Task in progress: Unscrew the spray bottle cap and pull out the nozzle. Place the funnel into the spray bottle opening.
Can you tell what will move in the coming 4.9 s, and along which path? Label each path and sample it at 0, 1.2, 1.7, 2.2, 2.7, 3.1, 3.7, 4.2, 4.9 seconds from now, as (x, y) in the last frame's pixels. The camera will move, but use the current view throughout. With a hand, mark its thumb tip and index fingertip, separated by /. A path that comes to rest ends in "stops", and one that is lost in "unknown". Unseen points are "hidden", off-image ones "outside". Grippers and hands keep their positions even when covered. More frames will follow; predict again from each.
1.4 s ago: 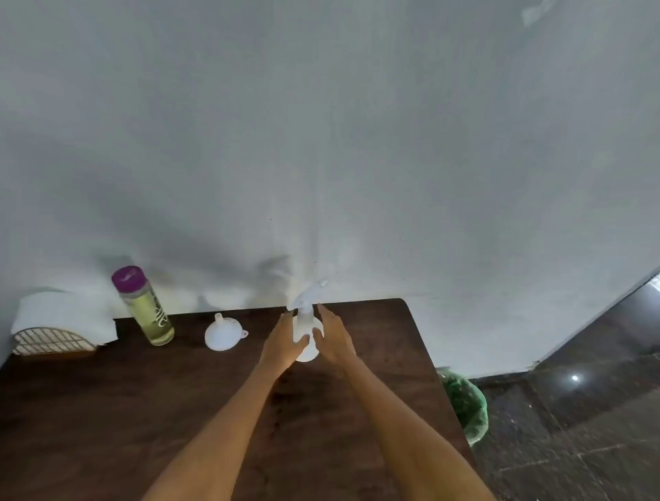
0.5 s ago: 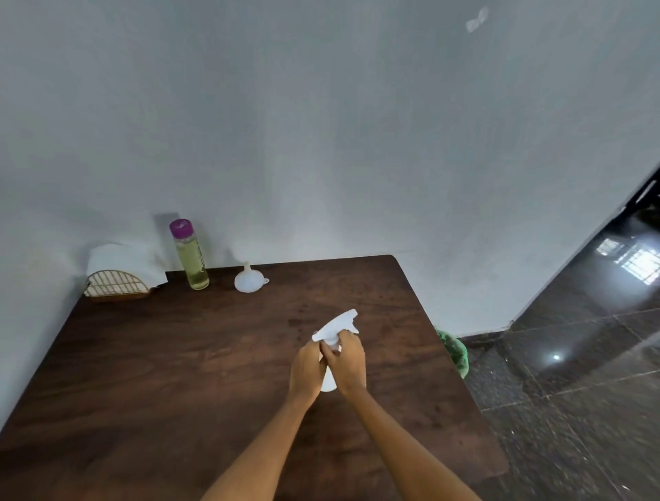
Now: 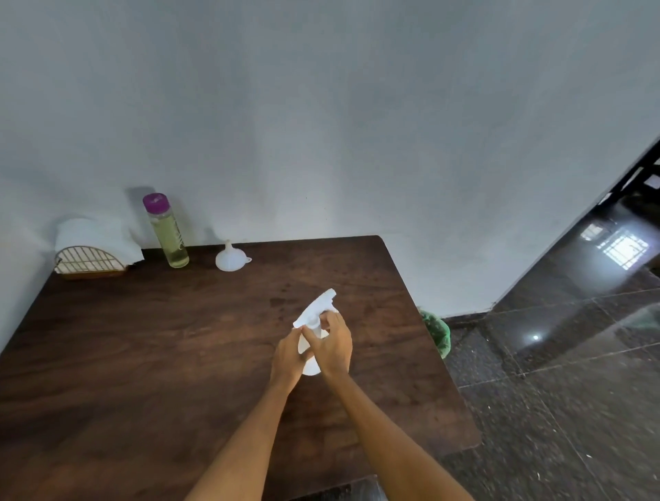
white spray bottle body: (310, 357) (312, 356) (314, 354) (320, 347) (320, 346) (318, 346) (320, 345) (319, 346) (314, 343)
white spray nozzle with tube: (316, 310) (314, 306) (306, 306) (320, 273) (332, 191) (357, 243) (367, 319) (369, 326) (372, 325)
left hand: (319, 342)/(313, 333) (320, 338)/(309, 330) (322, 340)/(310, 329) (323, 342)/(308, 324) (322, 345)/(310, 328) (322, 344)/(309, 328) (327, 344)/(312, 328) (329, 343)/(310, 326) (257, 341)/(247, 328)
right hand: (303, 325)/(315, 325) (304, 321)/(316, 314) (304, 324)/(308, 309) (306, 291)/(312, 285) (324, 214)/(333, 221) (355, 259)/(359, 254) (370, 327)/(382, 317) (383, 334)/(390, 331) (272, 270)/(269, 264)

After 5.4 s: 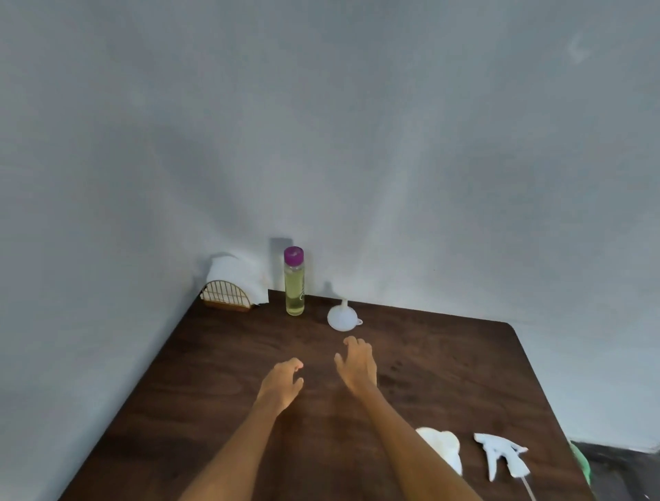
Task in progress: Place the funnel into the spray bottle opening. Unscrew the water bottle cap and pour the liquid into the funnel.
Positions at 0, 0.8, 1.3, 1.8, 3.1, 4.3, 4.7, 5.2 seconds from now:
white spray bottle body: (441, 450) (441, 450) (441, 450) (441, 450) (426, 459) (428, 445) stops
white plastic funnel: (343, 317) (335, 319) (350, 333) (396, 383) (441, 418) (450, 417) stops
clear water bottle with yellow liquid: (295, 286) (295, 286) (295, 286) (295, 286) (295, 286) (295, 286) (295, 284) (298, 300)
purple bottle cap: (294, 255) (294, 255) (294, 255) (294, 255) (294, 255) (294, 255) (293, 256) (300, 271)
left hand: (300, 377)/(300, 363) (308, 332)/(310, 322) (346, 347)/(349, 350) (390, 404)/(371, 383) (442, 452)/(419, 435) (265, 370)/(266, 357) (258, 331)/(261, 322) (263, 329)/(267, 326)
right hand: (338, 352)/(345, 341) (325, 326)/(350, 308) (340, 333)/(350, 339) (421, 377)/(442, 358) (465, 424)/(461, 414) (293, 339)/(302, 331) (280, 287)/(304, 275) (283, 292)/(300, 283)

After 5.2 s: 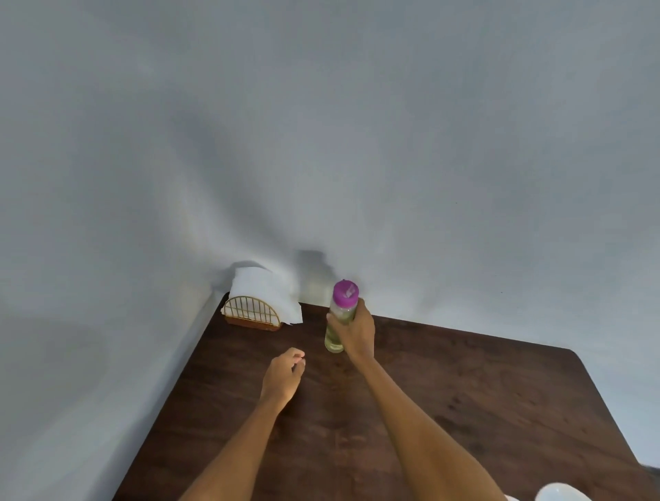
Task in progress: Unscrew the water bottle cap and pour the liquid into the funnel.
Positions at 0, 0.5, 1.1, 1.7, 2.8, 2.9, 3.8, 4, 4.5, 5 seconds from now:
clear water bottle with yellow liquid: (339, 323) (372, 457) outside outside outside outside outside outside outside outside
purple bottle cap: (345, 292) (394, 410) outside outside outside outside outside outside outside outside
left hand: (300, 359)/(303, 353) (396, 430)/(372, 381) outside/(419, 483) outside/(399, 483) (405, 489)/(401, 460) (432, 493)/(421, 441) outside/(428, 446) outside/(424, 450) outside/(428, 474) outside/(421, 468)
right hand: (326, 318)/(344, 305) (363, 442)/(380, 415) outside outside outside/(414, 491) outside/(413, 490) outside/(420, 491) outside/(410, 498) outside outside

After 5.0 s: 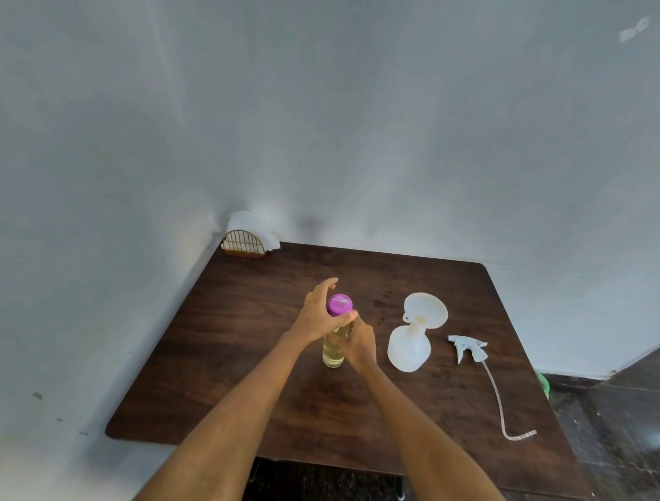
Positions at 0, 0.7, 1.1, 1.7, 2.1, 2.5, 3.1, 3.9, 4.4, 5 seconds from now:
clear water bottle with yellow liquid: (335, 340) (335, 339) (336, 333) (337, 333) (357, 352) (412, 375) (473, 330) (466, 311) stops
purple bottle cap: (339, 305) (339, 302) (307, 295) (304, 375) (308, 384) (321, 388) (313, 388) stops
left hand: (354, 318)/(338, 281) (352, 311)/(339, 289) (326, 302)/(306, 288) (318, 390)/(301, 358) (319, 405)/(307, 365) (331, 404)/(312, 357) (392, 310)/(390, 319) (408, 309)/(405, 317) stops
right hand: (322, 333)/(341, 314) (320, 333)/(342, 313) (322, 335)/(341, 319) (324, 335)/(344, 320) (344, 350)/(364, 340) (397, 370)/(418, 351) (454, 326)/(471, 309) (456, 325)/(462, 301) (456, 325)/(459, 297) (458, 325)/(458, 295)

